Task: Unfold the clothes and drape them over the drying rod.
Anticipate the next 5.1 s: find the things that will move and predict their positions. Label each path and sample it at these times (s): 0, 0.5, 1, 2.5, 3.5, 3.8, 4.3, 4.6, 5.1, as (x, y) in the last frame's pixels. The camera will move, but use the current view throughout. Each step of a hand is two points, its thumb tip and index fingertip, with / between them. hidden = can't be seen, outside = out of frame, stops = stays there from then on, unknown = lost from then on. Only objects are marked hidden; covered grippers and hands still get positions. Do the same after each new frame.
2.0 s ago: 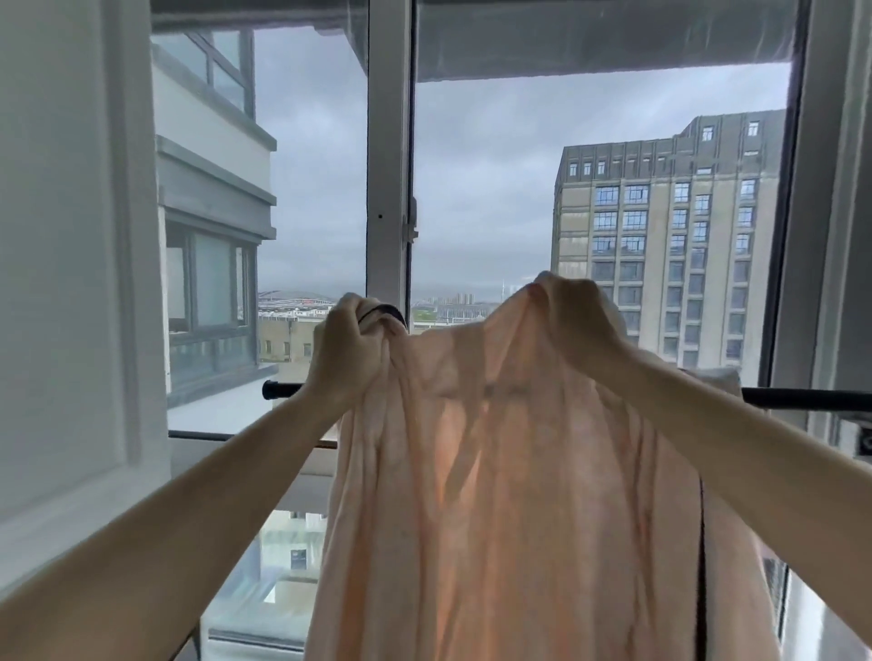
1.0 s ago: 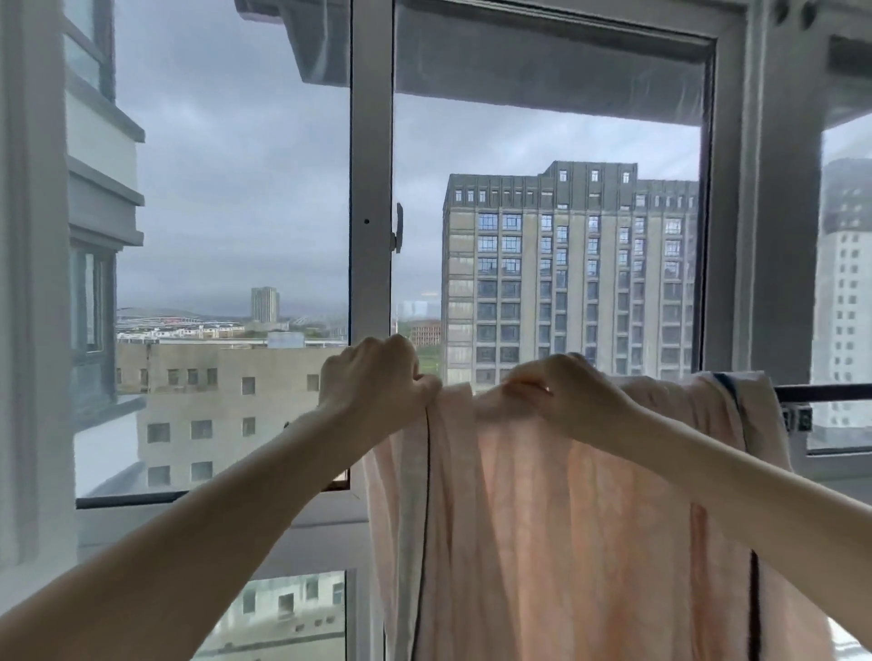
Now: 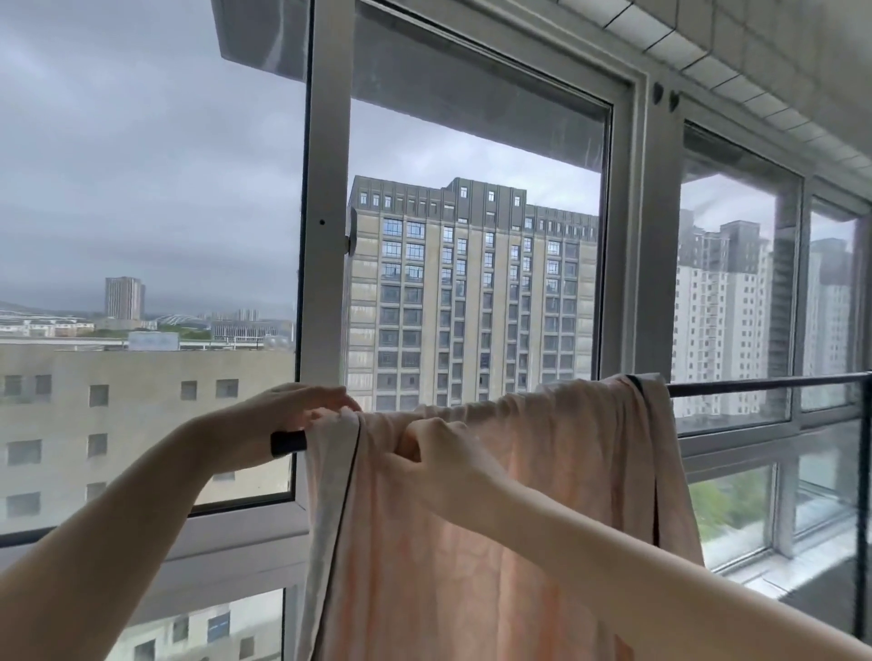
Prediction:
pink cloth with navy trim: (504, 538) (502, 570) (492, 564) (517, 551) (527, 574) (526, 608) (531, 608) (499, 587) (510, 609)
left hand: (346, 404)/(350, 416) (315, 462)/(335, 450) (328, 420)/(326, 426) (345, 460)/(369, 447) (363, 409)/(350, 409) (368, 496)/(356, 484) outside/(343, 650) outside outside
right hand: (370, 449)/(399, 477) (297, 480)/(349, 464) (390, 429)/(396, 415) (358, 485)/(386, 471) (446, 437)/(430, 415) (404, 529)/(402, 495) outside outside outside

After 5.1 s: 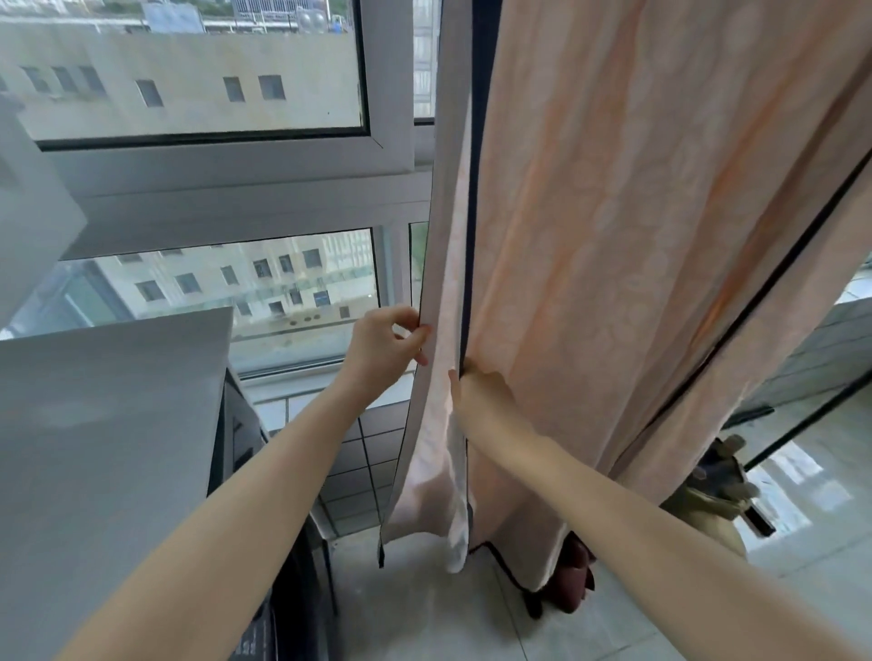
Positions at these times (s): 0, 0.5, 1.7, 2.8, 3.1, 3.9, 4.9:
pink cloth with navy trim: (620, 232) (619, 239) (603, 254) (644, 239) (662, 207) (665, 167) (691, 152)
left hand: (425, 329)/(427, 337) (438, 343)/(421, 338) (450, 409)/(439, 422) (444, 224)/(434, 259) (428, 36)/(447, 58) outside outside
right hand: (454, 367)/(454, 376) (568, 366)/(576, 360) (592, 422)/(609, 453) (539, 273)/(546, 294) (555, 88)/(576, 59) outside outside

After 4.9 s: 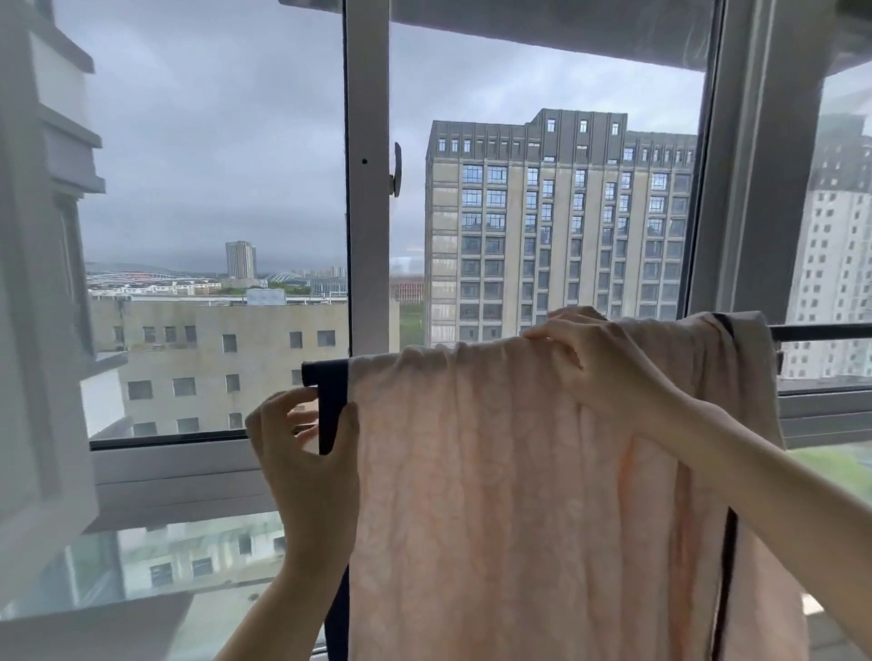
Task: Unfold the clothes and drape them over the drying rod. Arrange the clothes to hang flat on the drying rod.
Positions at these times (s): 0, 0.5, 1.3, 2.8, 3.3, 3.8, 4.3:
pink cloth with navy trim: (552, 497) (586, 488) (607, 472) (579, 434) (579, 419) (587, 416) (574, 418)
left hand: (349, 404)/(323, 388) (482, 345)/(476, 332) (466, 367)/(464, 346) (505, 338)/(506, 343) (490, 330)/(493, 338) (516, 326)/(506, 329) (494, 332)/(496, 341)
right hand: (553, 344)/(525, 335) (572, 337)/(554, 334) (578, 336)/(563, 327) (627, 310)/(614, 308) (565, 339)/(566, 339) (635, 312)/(637, 318) (627, 294)/(615, 308)

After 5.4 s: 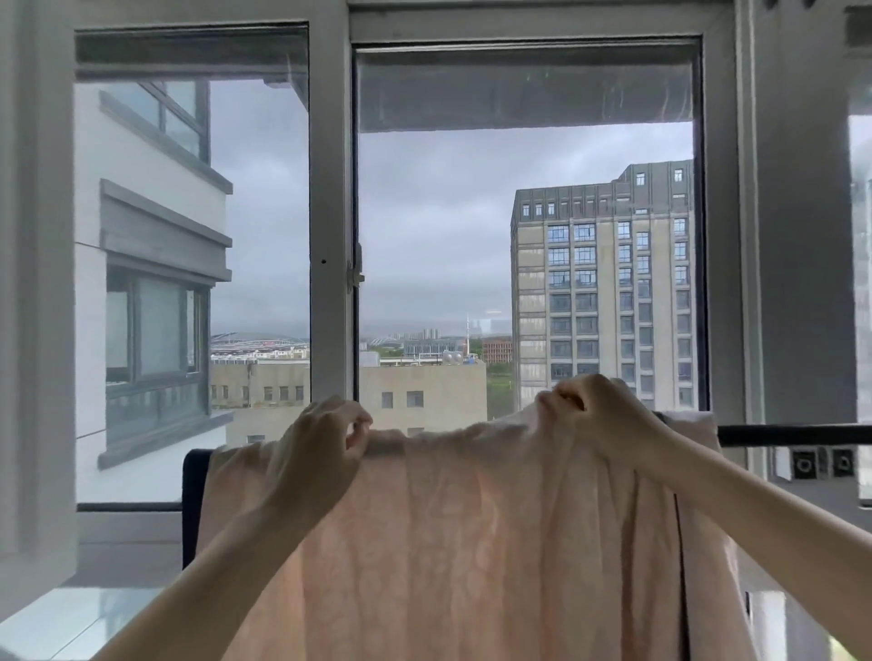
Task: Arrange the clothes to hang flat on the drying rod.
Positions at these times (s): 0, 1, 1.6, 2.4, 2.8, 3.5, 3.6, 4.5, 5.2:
pink cloth with navy trim: (463, 545) (532, 617) (509, 585) (545, 580) (541, 569) (546, 552) (553, 548) (551, 546) (565, 549)
left hand: (367, 427)/(371, 431) (491, 424)/(448, 448) (513, 427)/(498, 399) (556, 395)/(544, 419) (555, 411)/(538, 416) (543, 431)/(536, 418) (539, 435)/(534, 419) (505, 427)/(515, 413) (455, 438)/(464, 435)
right hand: (544, 395)/(556, 424) (607, 440)/(589, 410) (680, 443)/(682, 399) (684, 401)/(679, 404) (704, 398)/(736, 415) (659, 385)/(650, 397) (676, 382)/(675, 400) (618, 414)/(606, 429) (575, 443)/(565, 406)

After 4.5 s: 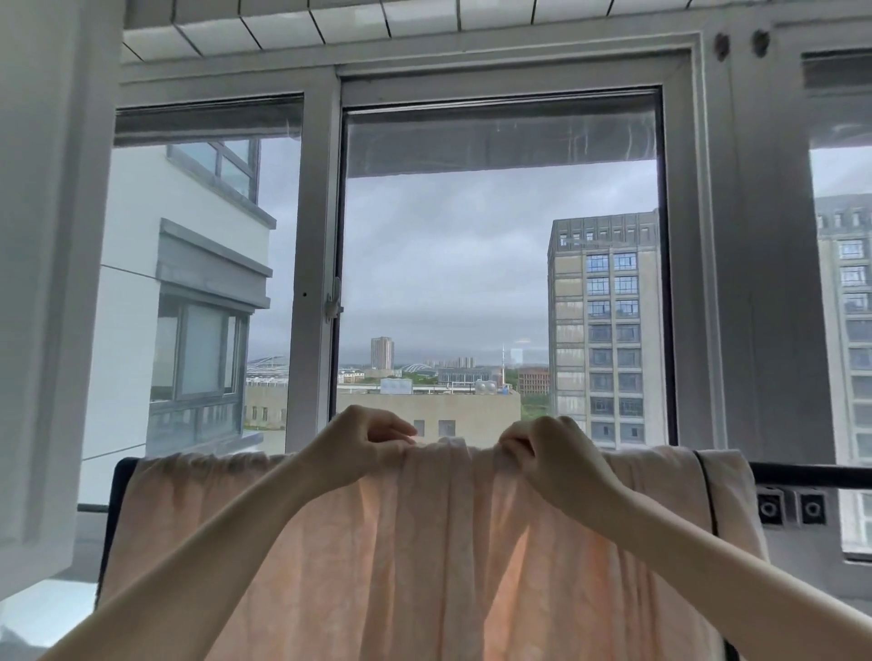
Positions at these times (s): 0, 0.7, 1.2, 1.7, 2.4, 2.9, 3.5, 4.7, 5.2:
pink cloth with navy trim: (429, 559) (439, 562) (449, 546) (433, 572) (416, 596) (410, 576) (457, 589) (460, 612) (451, 635)
left hand: (404, 447)/(417, 434) (360, 455)/(366, 452) (325, 422)/(331, 427) (449, 465)/(465, 448) (470, 453)/(469, 446) (462, 454)/(464, 446) (474, 451)/(486, 448) (515, 458)/(515, 448) (492, 442)/(482, 460)
right hand: (508, 439)/(498, 453) (454, 464)/(458, 429) (509, 403)/(517, 407) (519, 482)/(516, 431) (571, 492)/(601, 458) (644, 410)/(614, 404) (581, 469)/(580, 456) (569, 446)/(570, 449) (604, 424)/(627, 459)

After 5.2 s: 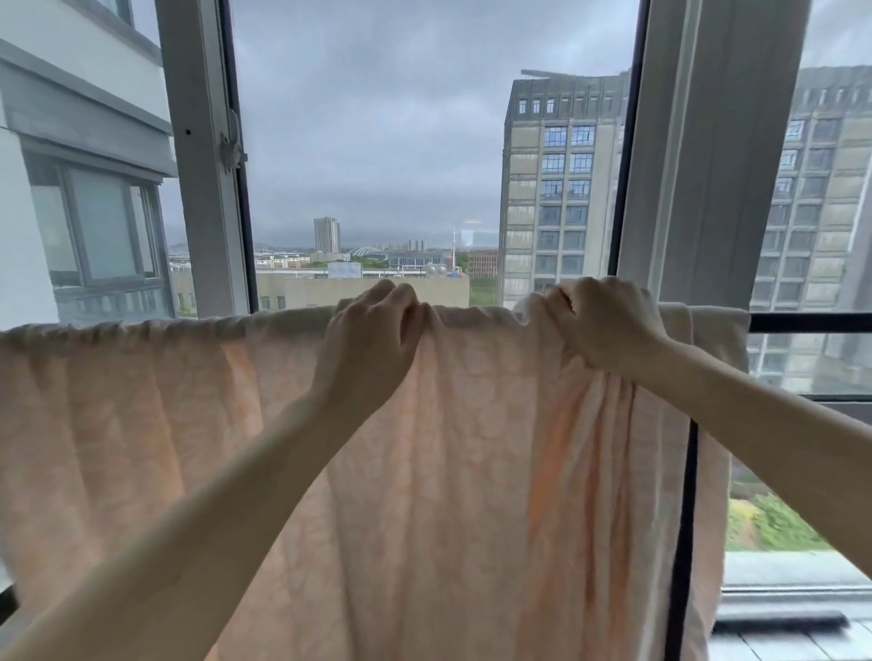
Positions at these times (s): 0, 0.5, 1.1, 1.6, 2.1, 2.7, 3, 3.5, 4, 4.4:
pink cloth with navy trim: (375, 491) (449, 494) (497, 536) (527, 525) (529, 509) (574, 470) (598, 470) (626, 472) (613, 472) (566, 467)
left hand: (419, 302)/(408, 323) (473, 328)/(448, 308) (675, 386)/(627, 373) (651, 373)/(658, 416) (645, 309)/(642, 336) (692, 281)/(679, 304) (728, 285)/(695, 294) (764, 275)/(759, 284) (659, 306)/(655, 303) (534, 307)/(540, 300)
right hand: (545, 281)/(565, 318) (597, 343)/(573, 302) (720, 361)/(735, 340) (741, 337)/(751, 342) (741, 274)/(735, 296) outside (808, 298)/outside outside (754, 303)/(736, 308) (612, 310)/(598, 292)

